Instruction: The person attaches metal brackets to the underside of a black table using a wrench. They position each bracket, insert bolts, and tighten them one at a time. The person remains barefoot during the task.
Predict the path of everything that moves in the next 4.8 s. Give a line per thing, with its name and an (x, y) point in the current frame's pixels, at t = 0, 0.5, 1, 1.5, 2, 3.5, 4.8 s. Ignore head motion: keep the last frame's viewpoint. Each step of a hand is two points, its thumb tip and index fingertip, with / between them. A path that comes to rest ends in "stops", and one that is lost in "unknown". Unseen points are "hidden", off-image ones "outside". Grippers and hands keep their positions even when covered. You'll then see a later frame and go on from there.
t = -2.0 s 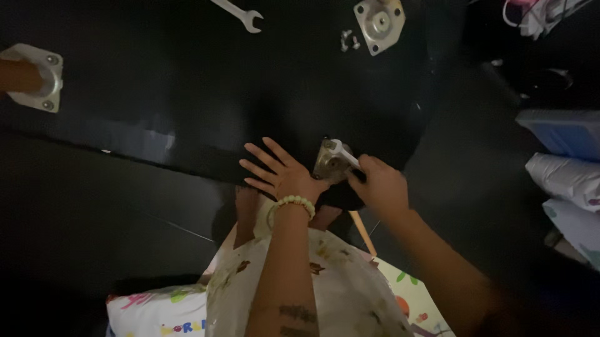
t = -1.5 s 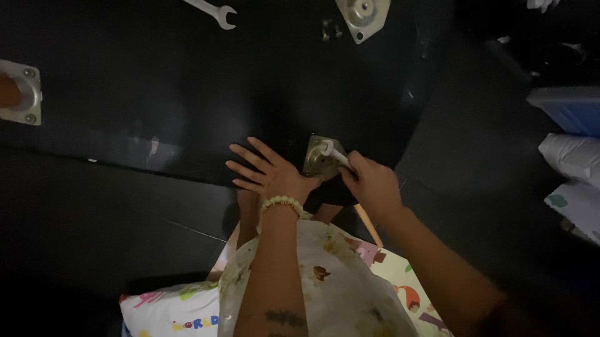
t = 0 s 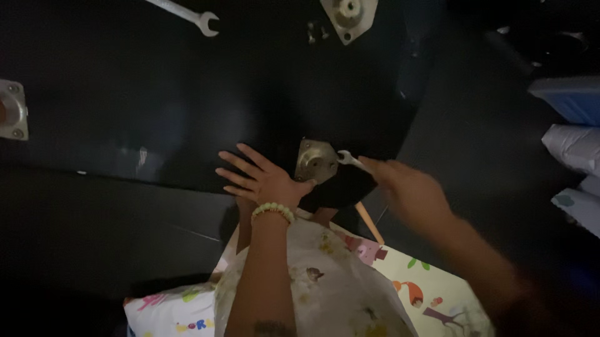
small silver open-end wrench: (359, 164) (343, 173) (349, 172) (342, 172) (357, 175) (356, 177) (345, 182)
left hand: (315, 181)/(235, 149) (317, 179)/(232, 150) (322, 180)/(241, 145) (328, 172)/(246, 144) (327, 175)/(247, 144) (325, 176)/(241, 146) (322, 180)/(241, 145)
right hand: (381, 182)/(362, 156) (363, 206)/(351, 171) (352, 172)/(358, 182) (361, 186)/(355, 171) (374, 168)/(373, 173) (374, 169)/(372, 158) (355, 212)/(362, 181)

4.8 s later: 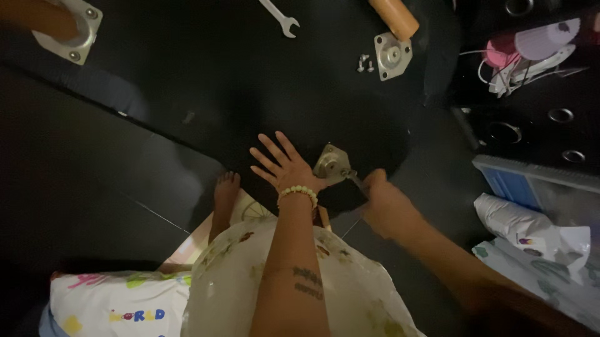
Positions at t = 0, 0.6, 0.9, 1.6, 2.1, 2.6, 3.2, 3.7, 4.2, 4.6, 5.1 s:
small silver open-end wrench: (361, 185) (359, 189) (353, 187) (358, 182) (352, 177) (357, 183) (344, 178) (352, 184) (347, 177) (363, 187) (346, 175)
right hand: (366, 210)/(374, 187) (372, 188)/(368, 187) (371, 207)/(366, 194) (370, 187)/(379, 194) (375, 203)/(365, 180) (369, 182)/(368, 176) (364, 206)/(356, 185) (365, 184)/(360, 186) (372, 202)/(360, 183) (378, 185)/(376, 185) (366, 197)/(354, 178)

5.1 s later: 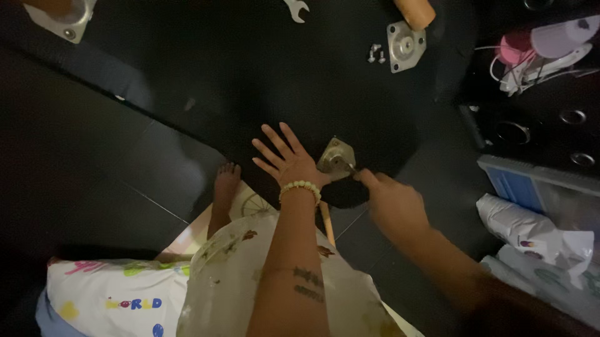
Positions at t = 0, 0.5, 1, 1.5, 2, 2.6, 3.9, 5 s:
small silver open-end wrench: (355, 173) (360, 181) (354, 177) (363, 187) (360, 182) (354, 178) (365, 186) (354, 174)
right hand: (375, 196)/(363, 176) (369, 179)/(363, 182) (376, 191)/(365, 177) (368, 206)/(376, 185) (370, 187)/(367, 188) (378, 203)/(370, 189) (376, 202)/(378, 188) (358, 174)/(358, 184)

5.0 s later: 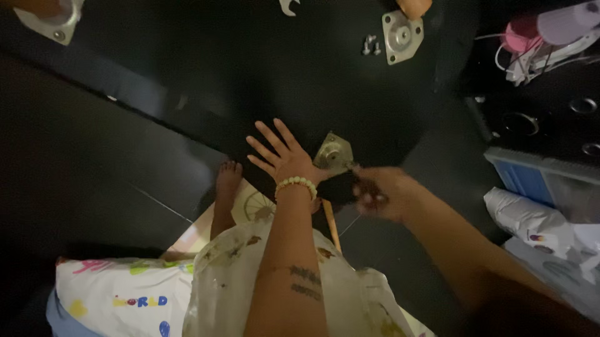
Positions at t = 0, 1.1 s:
right hand: (362, 171)/(362, 181) (386, 163)/(381, 167)

